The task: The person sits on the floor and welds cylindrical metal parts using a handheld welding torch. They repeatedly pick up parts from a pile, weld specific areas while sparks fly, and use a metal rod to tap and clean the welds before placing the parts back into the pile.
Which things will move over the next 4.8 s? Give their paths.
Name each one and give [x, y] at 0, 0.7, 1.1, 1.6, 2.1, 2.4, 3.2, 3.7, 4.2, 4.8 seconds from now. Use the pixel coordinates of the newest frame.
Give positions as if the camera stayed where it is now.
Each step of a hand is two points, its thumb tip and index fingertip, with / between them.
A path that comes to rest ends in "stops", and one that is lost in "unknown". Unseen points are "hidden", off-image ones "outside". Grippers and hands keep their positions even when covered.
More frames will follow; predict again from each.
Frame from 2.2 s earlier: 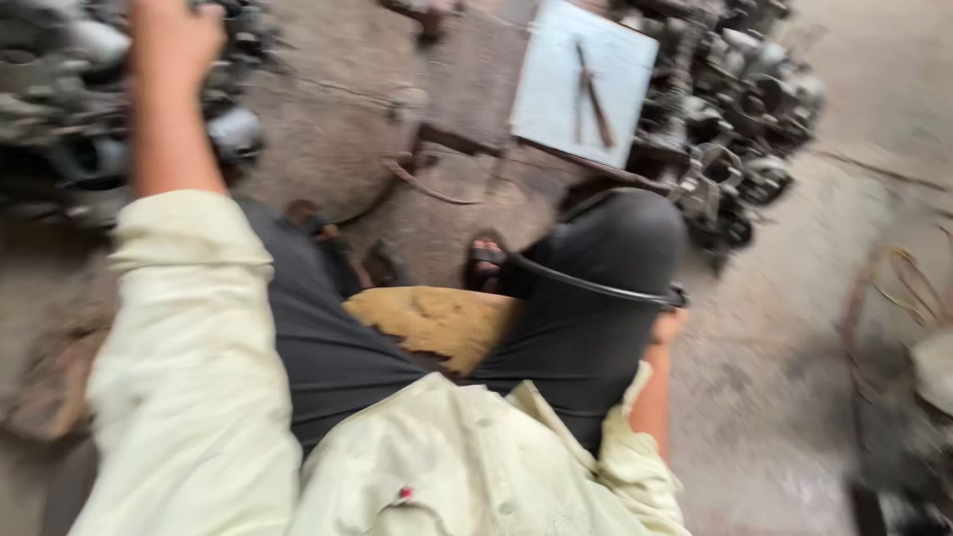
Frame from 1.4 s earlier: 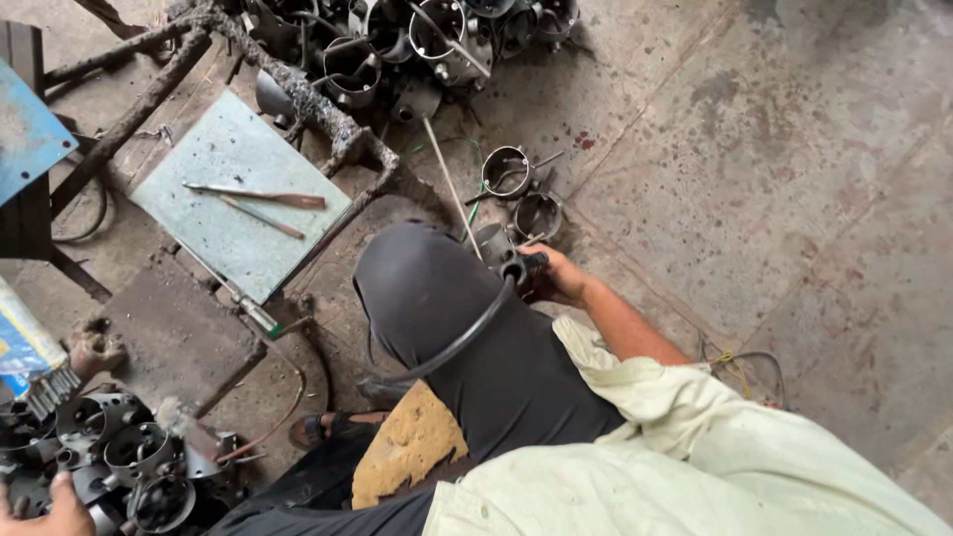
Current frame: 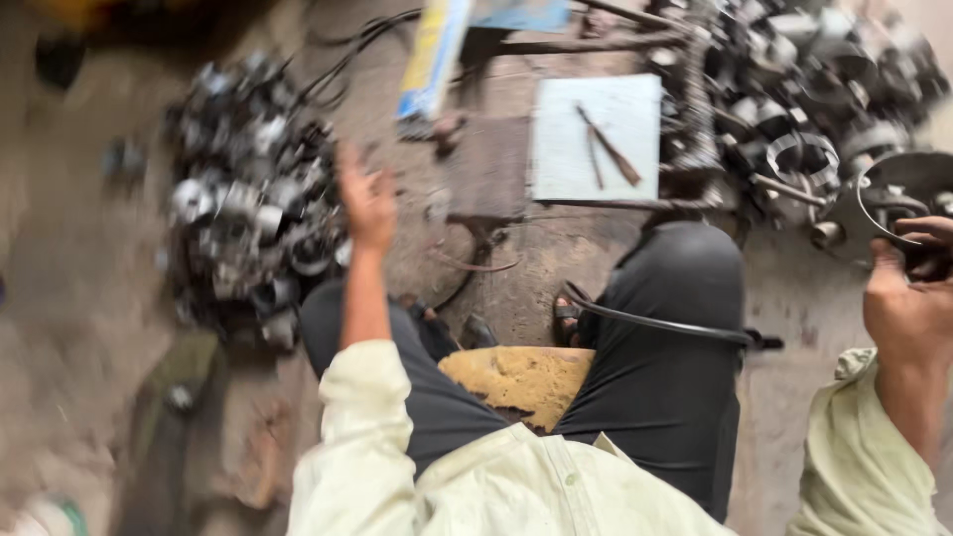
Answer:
cylindrical metal part with pins: [902, 205] [395, 207] [422, 182] [407, 178] [410, 182] [405, 185] [398, 181] [419, 218] [421, 223] [412, 202]
flat metal chisel: [609, 146] [609, 146] [609, 146] [604, 129] [527, 104] [471, 154] [476, 150] [521, 120] [504, 151] [498, 114]
left hand: [382, 174]/[348, 148] [386, 213]/[381, 194] [419, 188]/[393, 155] [436, 209]/[382, 140] [428, 223]/[395, 143] [428, 225]/[393, 145] [428, 222]/[390, 146] [389, 189]/[376, 189] [410, 216]/[424, 187] [402, 184]/[389, 158]
right hand: [868, 252]/[888, 240] [442, 222]/[420, 213] [597, 130]/[610, 80] [600, 130]/[614, 112] [518, 86]/[518, 90] [444, 149]/[453, 146] [449, 152]/[449, 153] [498, 118]/[499, 121] [488, 152]/[502, 153] [488, 116]/[492, 114]

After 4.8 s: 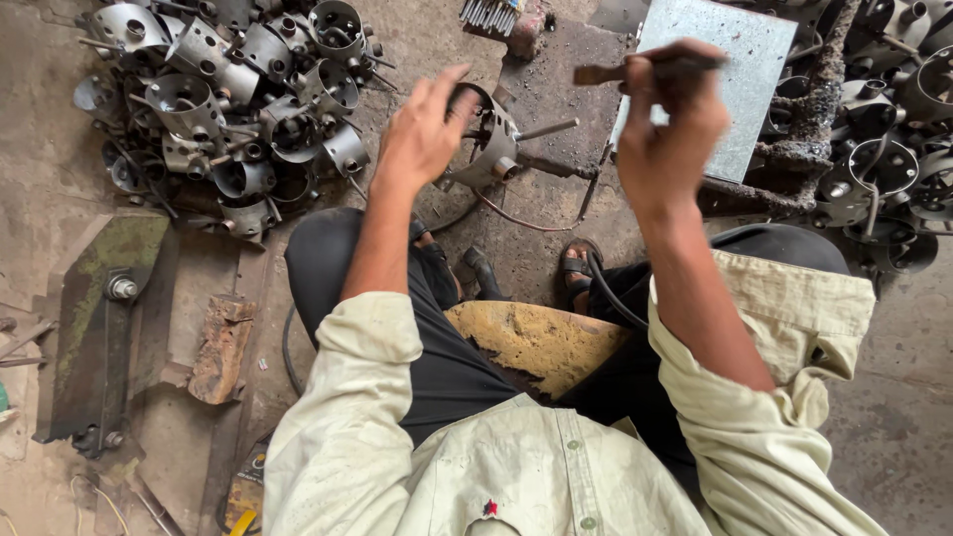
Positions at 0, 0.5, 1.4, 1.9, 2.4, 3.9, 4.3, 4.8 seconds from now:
cylindrical metal part with pins: [476, 137] [479, 131] [481, 141] [484, 144] [483, 136] [454, 103] stops
flat metal chisel: [649, 69] [572, 118] [576, 119] [694, 89] hidden [722, 155] stops
welding torch with electrode and cable: hidden hidden hidden hidden hidden [943, 329] [628, 341] [611, 328]
left hand: [471, 111]/[460, 70] [483, 187]/[476, 73] [474, 187]/[474, 77] [463, 184]/[481, 94] [467, 186]/[473, 75] [448, 152]/[427, 40] [454, 154]/[411, 44] [455, 153]/[415, 44]
right hand: [638, 69]/[645, 68] [575, 114]/[572, 108] [564, 109]/[557, 103] [703, 55]/[729, 33] [738, 85]/[785, 37] outside [585, 348]/[671, 304] [572, 340]/[643, 293]

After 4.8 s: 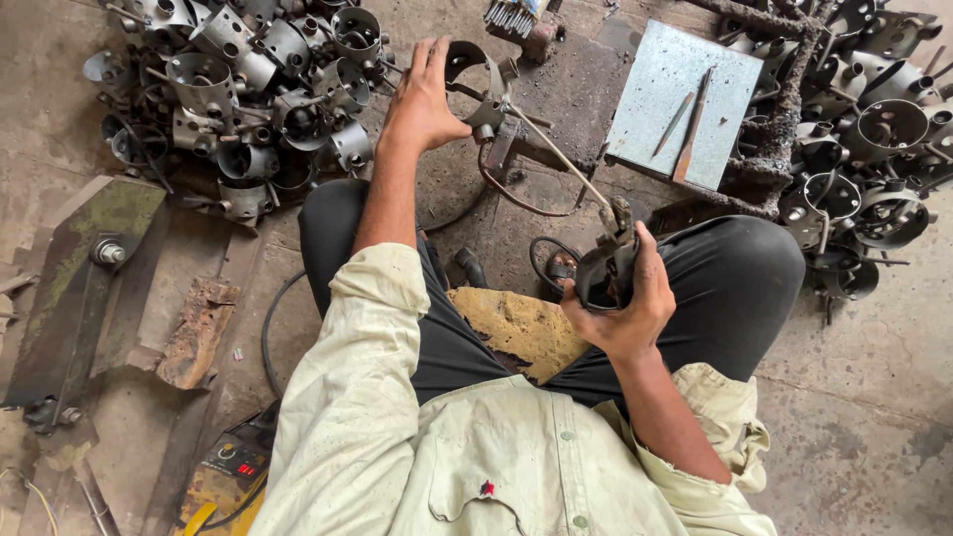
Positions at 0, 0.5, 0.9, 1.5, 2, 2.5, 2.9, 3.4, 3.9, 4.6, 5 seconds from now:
cylindrical metal part with pins: [472, 89] [473, 86] [469, 82] [475, 86] [469, 81] [471, 82] [474, 83] [475, 87] [496, 126] [498, 108] [470, 93]
welding torch with electrode and cable: [612, 259] [613, 258] [612, 256] [613, 253] [614, 252] [609, 252] [630, 261] [659, 244] [704, 231] [709, 232] [662, 241]
left hand: [464, 134]/[438, 33] [466, 133]/[435, 30] [466, 129]/[441, 28] [465, 130]/[437, 27] [468, 126]/[442, 28] [483, 123]/[442, 26] [473, 127]/[444, 27] [472, 133]/[461, 30] [507, 120]/[460, 68] [481, 118]/[470, 102] [446, 117]/[447, 110]
right hand: [574, 278]/[642, 220] [579, 276]/[644, 219] [579, 275]/[645, 218] [579, 273]/[641, 216] [573, 272]/[641, 216] [574, 272]/[637, 214] [585, 265]/[664, 216] [608, 255]/[702, 209] [640, 246]/[744, 216] [650, 243]/[751, 209] [611, 260]/[704, 227]

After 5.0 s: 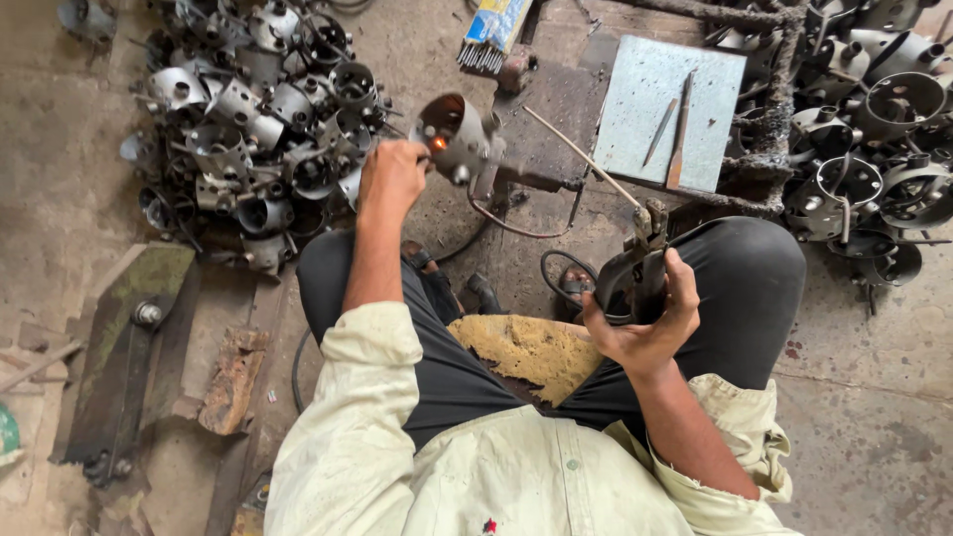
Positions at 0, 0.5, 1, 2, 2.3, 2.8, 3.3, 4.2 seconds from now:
cylindrical metal part with pins: [453, 137] [455, 132] [456, 117] [454, 120] [455, 118] [454, 119] [455, 121] [447, 120]
welding torch with electrode and cable: [637, 268] [603, 279] [603, 272] [613, 275] [605, 271] [600, 270] [601, 270] [593, 267]
left hand: [432, 162]/[433, 156] [432, 159]/[437, 145] [429, 153]/[444, 140] [428, 163]/[442, 151] stops
right hand: [591, 290]/[674, 252] [566, 302]/[629, 258] [564, 295]/[624, 258] [575, 298]/[648, 259] [570, 297]/[633, 254] [565, 295]/[625, 248] [565, 295]/[628, 252] [558, 294]/[621, 248]

